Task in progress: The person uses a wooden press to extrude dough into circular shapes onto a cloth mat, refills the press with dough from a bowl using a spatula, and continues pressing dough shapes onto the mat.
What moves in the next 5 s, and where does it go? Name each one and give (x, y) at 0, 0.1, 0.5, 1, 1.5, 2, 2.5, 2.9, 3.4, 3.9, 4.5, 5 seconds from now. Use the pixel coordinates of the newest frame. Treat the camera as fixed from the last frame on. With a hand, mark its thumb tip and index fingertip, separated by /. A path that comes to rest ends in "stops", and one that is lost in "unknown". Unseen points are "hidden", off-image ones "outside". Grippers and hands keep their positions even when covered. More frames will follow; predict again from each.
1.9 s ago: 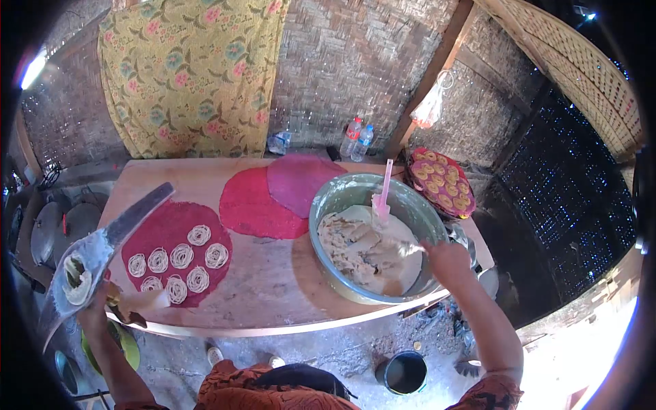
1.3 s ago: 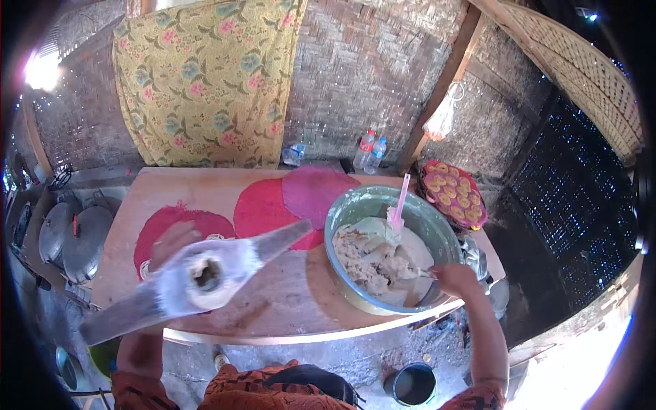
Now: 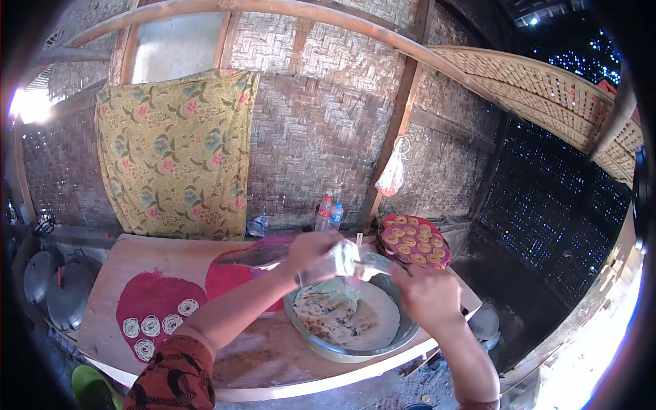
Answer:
wooden dough press with brass barrel: (323, 261) (328, 271) (326, 254) (321, 247) (214, 235) (127, 263) (119, 243) (109, 251) (62, 330) hidden (61, 348) (113, 314)
wooden-handled metal spatula: (381, 265) (378, 277) (374, 234) (365, 281) (382, 321) stops
left hand: (350, 262)/(349, 249) (349, 268)/(351, 255) (354, 249)/(349, 240) (348, 245)/(345, 227) (239, 248)/(232, 232) (141, 250)/(138, 236) (135, 233)/(130, 222) (121, 241)/(119, 240) (63, 321)/(62, 319) unknown
right hand: (407, 282)/(404, 271) (396, 289)/(386, 279) (391, 274)/(392, 256) (373, 296)/(369, 284) (403, 393)/(401, 388) outside outside (294, 359)/(288, 358) outside outside outside (175, 364)/(163, 348)

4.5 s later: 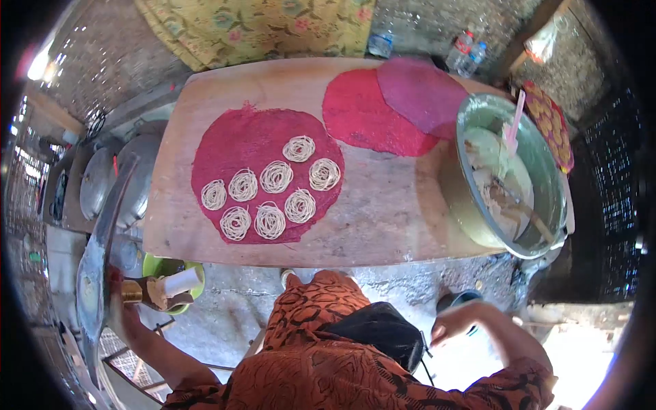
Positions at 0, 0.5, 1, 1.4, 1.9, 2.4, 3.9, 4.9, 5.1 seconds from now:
wooden dough press with brass barrel: (121, 290) (186, 215) (297, 215) (323, 237) (382, 118) (379, 119) (384, 122) stops
left hand: (111, 277)/(106, 267) (134, 187)/(142, 176) (280, 236)/(271, 210) (326, 279)/(327, 255) (377, 278)/(378, 250) (438, 341)/(448, 335) (321, 369)/(327, 363) (321, 357)/(328, 347) (335, 349)/(339, 339)
right hand: (432, 350)/(438, 348) (311, 280)/(281, 244) (363, 215)/(368, 157) (379, 253)/(351, 199) (400, 137)/(410, 113) (385, 120)/(398, 116) (236, 361)/(233, 338) (363, 359)/(365, 358) (359, 345)/(364, 342)

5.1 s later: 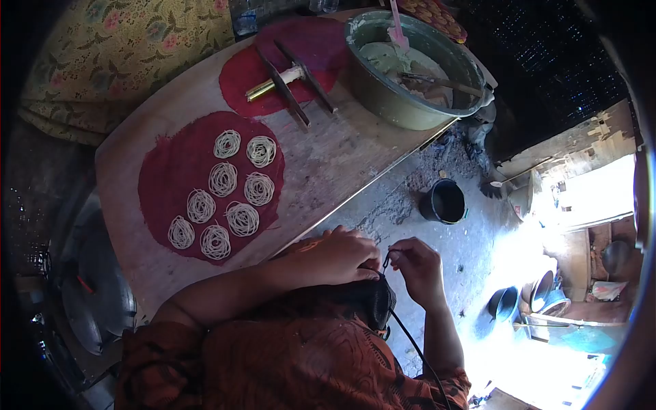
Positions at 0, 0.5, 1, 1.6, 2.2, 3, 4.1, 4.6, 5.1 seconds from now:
left hand: (376, 276)/(372, 265) (363, 277)/(367, 270) (360, 275)/(368, 269) (364, 308)/(373, 303) (364, 312)/(375, 308) (334, 299)/(352, 296) (327, 301)/(326, 286) (331, 292)/(330, 283) (350, 271)/(357, 261)
right hand: (391, 255)/(393, 251) (404, 318)/(404, 321) (406, 323)/(405, 325) (409, 313)/(406, 317) (389, 304)/(385, 292) (393, 294)/(396, 287) (381, 277)/(385, 272) (392, 303)/(395, 309) (401, 289)/(400, 292)

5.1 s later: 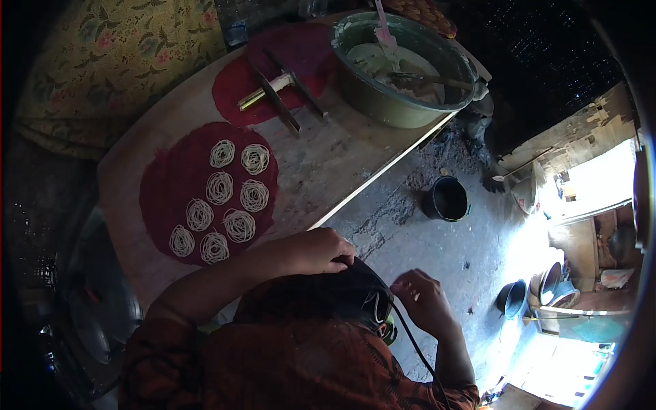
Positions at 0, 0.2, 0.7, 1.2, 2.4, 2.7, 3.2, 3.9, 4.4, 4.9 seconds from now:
left hand: (343, 272)/(350, 262) (346, 268)/(347, 260) (349, 267)/(349, 257) (362, 277)/(360, 266) (362, 284)/(361, 277) (357, 279)/(359, 272) (359, 284)/(362, 274) (314, 286)/(323, 276) (306, 294)/(306, 281) (305, 306)/(306, 284)
right hand: (395, 289)/(394, 292) (384, 282)/(379, 273) (379, 289)/(373, 276) (381, 299)/(385, 294) (401, 322)/(401, 317) (406, 344)/(403, 317) (432, 363)/(425, 357) (349, 299)/(346, 292) (343, 322)/(344, 317) (375, 309)/(380, 308)

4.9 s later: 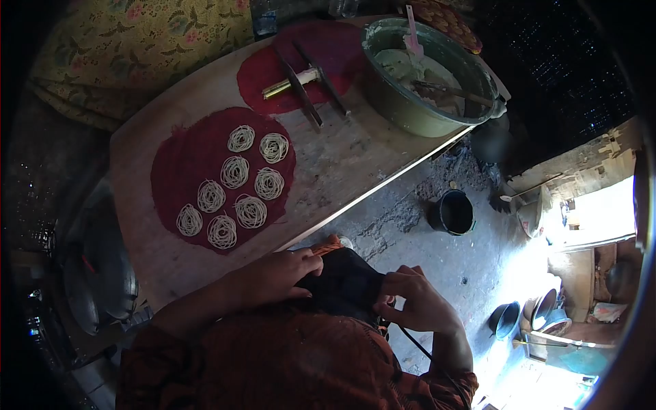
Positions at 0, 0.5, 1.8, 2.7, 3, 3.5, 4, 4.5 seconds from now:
left hand: (311, 297)/(314, 276) (332, 299)/(332, 286) (347, 261)/(343, 254) (349, 264)/(345, 258) (350, 265)/(346, 259) (349, 272)/(344, 266) (338, 281)/(338, 272) (316, 288)/(324, 284)
right hand: (380, 307)/(385, 306) (384, 332)/(385, 331) (371, 280)/(364, 266) (390, 310)/(391, 315) (385, 313)/(388, 318) (402, 322)/(402, 323) (403, 337)/(401, 340) (403, 341)/(405, 337)

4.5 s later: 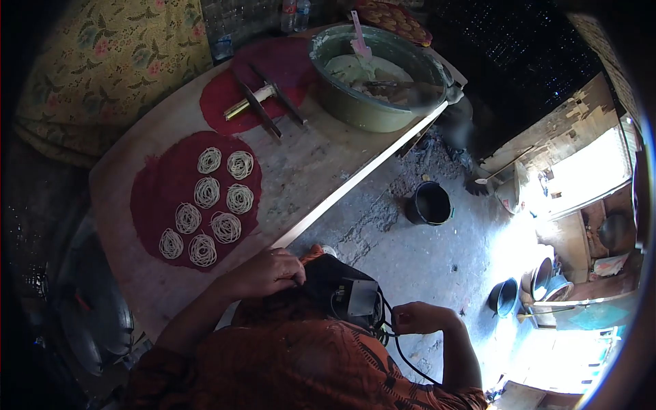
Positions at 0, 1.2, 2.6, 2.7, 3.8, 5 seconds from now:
left hand: (295, 287)/(301, 282) (375, 291)/(378, 286) (361, 292)/(367, 285) (361, 291)/(364, 285) (371, 292)/(374, 286) (382, 277)/(381, 271)
right hand: (393, 329)/(395, 325) (417, 346)/(422, 349) (382, 318)/(382, 319) (384, 310)/(384, 312) (392, 314)/(393, 313) (364, 292)/(356, 274)

